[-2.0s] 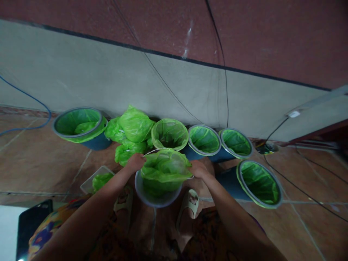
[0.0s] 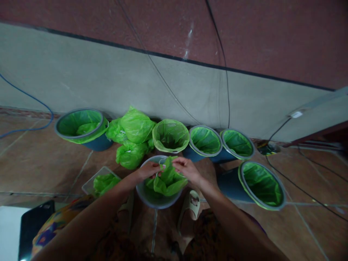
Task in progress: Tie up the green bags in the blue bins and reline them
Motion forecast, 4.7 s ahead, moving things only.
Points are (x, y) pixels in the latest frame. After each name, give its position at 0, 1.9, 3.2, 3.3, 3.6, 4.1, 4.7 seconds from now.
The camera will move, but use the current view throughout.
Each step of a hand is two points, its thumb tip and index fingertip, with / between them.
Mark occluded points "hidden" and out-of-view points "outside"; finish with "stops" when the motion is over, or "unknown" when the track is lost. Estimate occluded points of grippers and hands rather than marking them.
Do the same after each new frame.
filled green bag with white drawstring: (166, 180) (163, 176) (157, 182) (157, 181) (157, 181) (157, 183) (158, 180)
left hand: (166, 167)/(163, 174) (156, 147)/(157, 153) (169, 159)/(169, 168) (165, 157)/(166, 165) (163, 167)/(166, 170) (163, 166)/(170, 163) (157, 160)/(156, 162)
right hand: (173, 164)/(172, 163) (177, 177)/(185, 181) (169, 157)/(172, 164) (168, 161)/(172, 166) (167, 165)/(167, 166) (165, 167)/(161, 164) (171, 159)/(169, 162)

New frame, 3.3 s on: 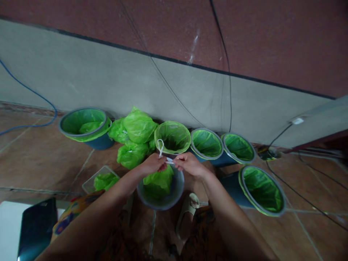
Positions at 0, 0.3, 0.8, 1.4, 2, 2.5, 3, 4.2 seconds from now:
left hand: (167, 158)/(168, 166) (165, 168)/(168, 171) (165, 167)/(172, 164) (159, 160)/(157, 163) (168, 164)/(165, 165) (168, 161)/(166, 164) (163, 164)/(164, 164) (161, 163)/(161, 167)
right hand: (171, 162)/(174, 168) (169, 166)/(169, 167) (167, 168)/(163, 165) (173, 160)/(171, 163) (169, 157)/(166, 158) (167, 162)/(167, 153) (167, 170)/(166, 159) (174, 165)/(174, 169)

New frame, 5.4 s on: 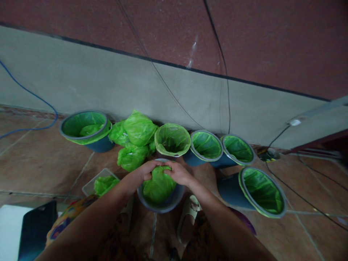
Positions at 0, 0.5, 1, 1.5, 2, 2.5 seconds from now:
filled green bag with white drawstring: (159, 184) (164, 185) (160, 187) (165, 167) (175, 153) (166, 158)
left hand: (165, 164)/(168, 167) (167, 171)/(172, 164) (165, 163)/(168, 158) (142, 141)/(148, 145) (156, 157)/(162, 151) (154, 164)/(155, 155)
right hand: (164, 173)/(162, 169) (172, 157)/(172, 157) (168, 169)/(164, 165) (184, 151)/(181, 151) (198, 145)/(191, 147) (170, 161)/(168, 157)

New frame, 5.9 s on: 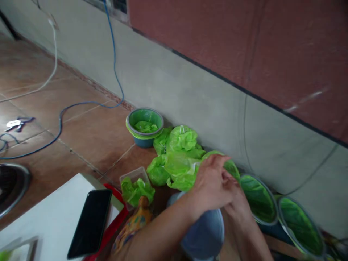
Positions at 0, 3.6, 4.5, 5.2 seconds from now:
empty green bin liner: (138, 191) (193, 182) (232, 205) (234, 207)
left hand: (231, 183)/(235, 161) (242, 178)/(235, 176) (228, 170)/(220, 165) (237, 183)/(232, 176)
right hand: (215, 172)/(210, 164) (236, 215)/(232, 210) outside outside

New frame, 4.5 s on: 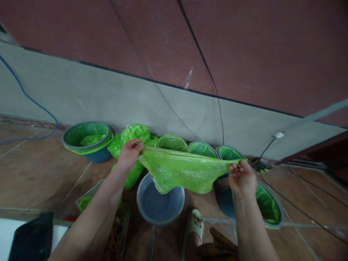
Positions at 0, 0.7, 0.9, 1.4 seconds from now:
empty green bin liner: (184, 170) (186, 171) (186, 170) (180, 178)
left hand: (146, 143)/(143, 142) (153, 149)/(152, 146) (151, 144)/(150, 144) (164, 149)/(162, 156)
right hand: (241, 161)/(243, 166) (242, 163)/(245, 166) (243, 162)/(245, 165) (229, 159)/(228, 156)

